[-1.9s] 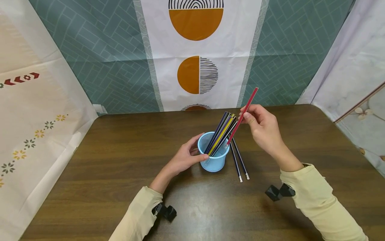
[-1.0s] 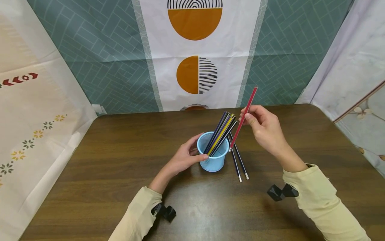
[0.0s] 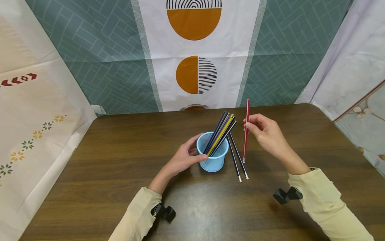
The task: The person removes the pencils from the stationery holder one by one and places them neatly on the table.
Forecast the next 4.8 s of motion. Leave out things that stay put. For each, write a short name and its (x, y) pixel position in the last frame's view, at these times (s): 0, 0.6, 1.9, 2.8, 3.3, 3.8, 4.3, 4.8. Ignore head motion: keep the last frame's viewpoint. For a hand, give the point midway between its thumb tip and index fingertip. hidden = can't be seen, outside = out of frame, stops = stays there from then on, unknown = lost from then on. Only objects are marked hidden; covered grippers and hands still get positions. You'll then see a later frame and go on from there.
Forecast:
red pencil: (246, 131) (249, 136) (247, 146) (244, 150) (243, 153) (243, 154) stops
right hand: (243, 124) (244, 126) (241, 133) (238, 139) (236, 142) stops

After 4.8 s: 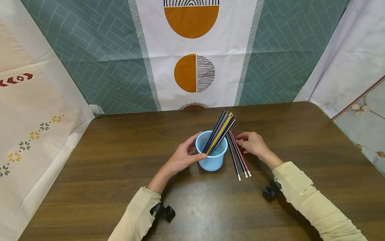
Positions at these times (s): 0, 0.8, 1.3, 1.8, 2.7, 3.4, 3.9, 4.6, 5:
right hand: (235, 140) (235, 140) (236, 140) (238, 138) (230, 135) (225, 136) stops

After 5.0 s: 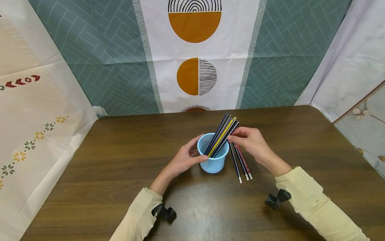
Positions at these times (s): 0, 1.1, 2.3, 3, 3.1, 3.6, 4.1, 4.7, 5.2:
dark blue striped pencil: (226, 139) (229, 137) (232, 133) (237, 127) (238, 126) (244, 121) (246, 124) (246, 129) (246, 131)
right hand: (227, 138) (230, 135) (233, 126) (239, 119) (240, 118) (246, 115) (247, 115) (246, 119) (245, 121)

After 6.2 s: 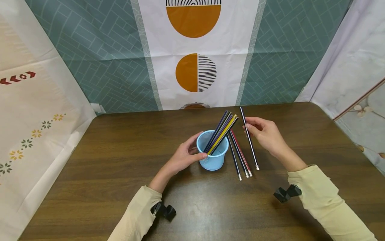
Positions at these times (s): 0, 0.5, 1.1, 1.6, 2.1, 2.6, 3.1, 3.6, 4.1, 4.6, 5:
dark blue striped pencil: (250, 138) (249, 142) (250, 150) (249, 151) (247, 149) (246, 150) stops
right hand: (243, 123) (243, 128) (243, 135) stops

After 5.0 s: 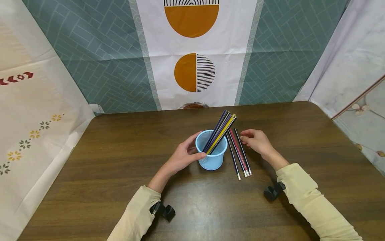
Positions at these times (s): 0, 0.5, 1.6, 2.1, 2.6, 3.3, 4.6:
right hand: (240, 136) (238, 131) (228, 133) (224, 135) (224, 134) (226, 133) (233, 129)

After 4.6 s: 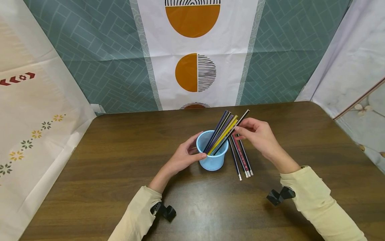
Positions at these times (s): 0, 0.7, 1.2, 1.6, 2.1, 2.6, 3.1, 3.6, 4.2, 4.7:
black striped pencil: (231, 133) (234, 130) (238, 124) (242, 119) (248, 117) (249, 122) (248, 127) (249, 130) (252, 135) (253, 139)
right hand: (234, 129) (237, 123) (241, 119) (245, 114) (250, 108) (248, 112) (246, 117) (246, 119) (247, 121) (247, 125)

